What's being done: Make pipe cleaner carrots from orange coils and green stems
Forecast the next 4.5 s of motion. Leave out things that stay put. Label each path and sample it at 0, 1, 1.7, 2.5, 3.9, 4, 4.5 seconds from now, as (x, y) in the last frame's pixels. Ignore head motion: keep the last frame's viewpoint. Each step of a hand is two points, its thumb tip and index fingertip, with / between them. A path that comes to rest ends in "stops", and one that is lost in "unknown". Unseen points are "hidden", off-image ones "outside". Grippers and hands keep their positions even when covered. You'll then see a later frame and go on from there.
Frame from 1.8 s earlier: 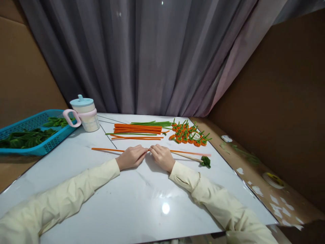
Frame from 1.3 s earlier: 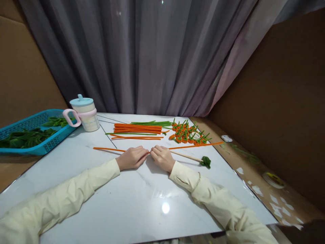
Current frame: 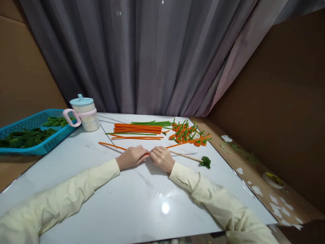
long orange pipe cleaner: (149, 154) (148, 150) (149, 150) (149, 150) (149, 152) (149, 152) (150, 147)
left hand: (148, 155)/(147, 155) (145, 151)/(146, 153) (143, 151)/(147, 152) (144, 152)/(147, 153) (143, 154)/(148, 154) (144, 154)/(148, 154) (143, 151)/(150, 147)
right hand: (149, 153)/(151, 157) (150, 150)/(149, 153) (154, 151)/(150, 154) (154, 151)/(148, 152) (151, 154)/(150, 157) (151, 154)/(150, 158) (153, 148)/(150, 148)

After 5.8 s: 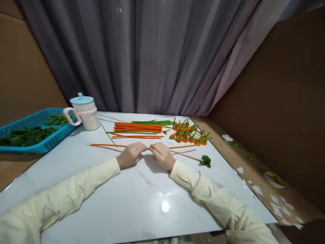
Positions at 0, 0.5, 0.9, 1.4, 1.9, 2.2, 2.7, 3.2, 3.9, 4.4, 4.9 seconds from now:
long orange pipe cleaner: (148, 148) (147, 147) (145, 147) (144, 149) (155, 150) (204, 167) (216, 164) (218, 173) (189, 181) (184, 181) (171, 172)
wooden stick: (187, 156) (187, 156) (187, 156) (187, 156) (187, 156) (187, 156) (194, 151) (192, 151) (166, 155) (163, 156) (151, 151)
green pipe cleaner leaves: (206, 161) (206, 161) (206, 161) (206, 161) (206, 161) (206, 161) (206, 161) (211, 148) (206, 152) stops
left hand: (142, 150)/(147, 152) (141, 149)/(147, 150) (142, 150)/(144, 153) (140, 154)/(144, 154) (149, 153)/(150, 154) (167, 158)/(164, 159) (184, 154)/(180, 151) (179, 153)/(176, 152) (153, 160)/(148, 162) (144, 159)/(142, 163) (132, 153)/(132, 158)
right hand: (154, 151)/(147, 150) (155, 149)/(147, 144) (153, 151)/(144, 144) (151, 152)/(140, 146) (165, 153)/(151, 147) (222, 175)/(205, 158) (227, 165)/(216, 157) (212, 150)/(209, 146) (214, 148)/(213, 143) (191, 151)/(190, 148) (160, 158)/(161, 170)

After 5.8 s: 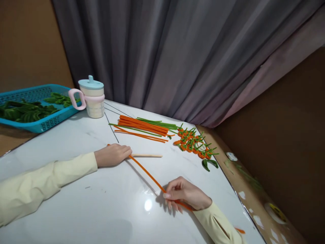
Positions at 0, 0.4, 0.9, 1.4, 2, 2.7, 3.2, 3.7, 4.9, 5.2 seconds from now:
long orange pipe cleaner: (164, 190) (165, 186) (165, 186) (164, 183) (165, 182) (175, 118) (147, 120) (152, 118) (157, 99) (153, 99)
wooden stick: (146, 156) (145, 156) (145, 154) (145, 155) (145, 155) (143, 166) (135, 140) (140, 130) (169, 145) (168, 145)
left hand: (127, 153)/(125, 158) (127, 153)/(126, 157) (128, 153)/(126, 156) (126, 153)/(126, 156) (125, 152)/(126, 156) (132, 154)/(129, 157) (134, 134)/(128, 141) (140, 117)/(142, 125) (172, 130)/(160, 137) (170, 129)/(159, 137)
right hand: (164, 195)/(168, 201) (163, 188)/(168, 196) (160, 192)/(171, 192) (160, 185)/(173, 189) (162, 184)/(162, 180) (178, 111)/(174, 114) (143, 135)/(139, 121) unknown

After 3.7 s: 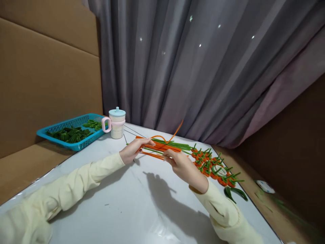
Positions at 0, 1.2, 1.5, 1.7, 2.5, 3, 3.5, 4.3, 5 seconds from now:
long orange pipe cleaner: (164, 140) (167, 125) (164, 125) (167, 129) (174, 133) (170, 145) (171, 143) (171, 145) (172, 149)
wooden stick: (153, 150) (176, 164) (175, 164) (173, 165) (219, 172) (168, 158) (174, 153) (175, 156) (211, 160)
left hand: (154, 139)/(155, 146) (180, 151)/(171, 158) (179, 150)/(170, 158) (179, 153)/(169, 160) (170, 159)/(163, 160) (168, 162)/(163, 160) (171, 150)/(176, 152) (171, 158)/(169, 165) (172, 151)/(164, 160)

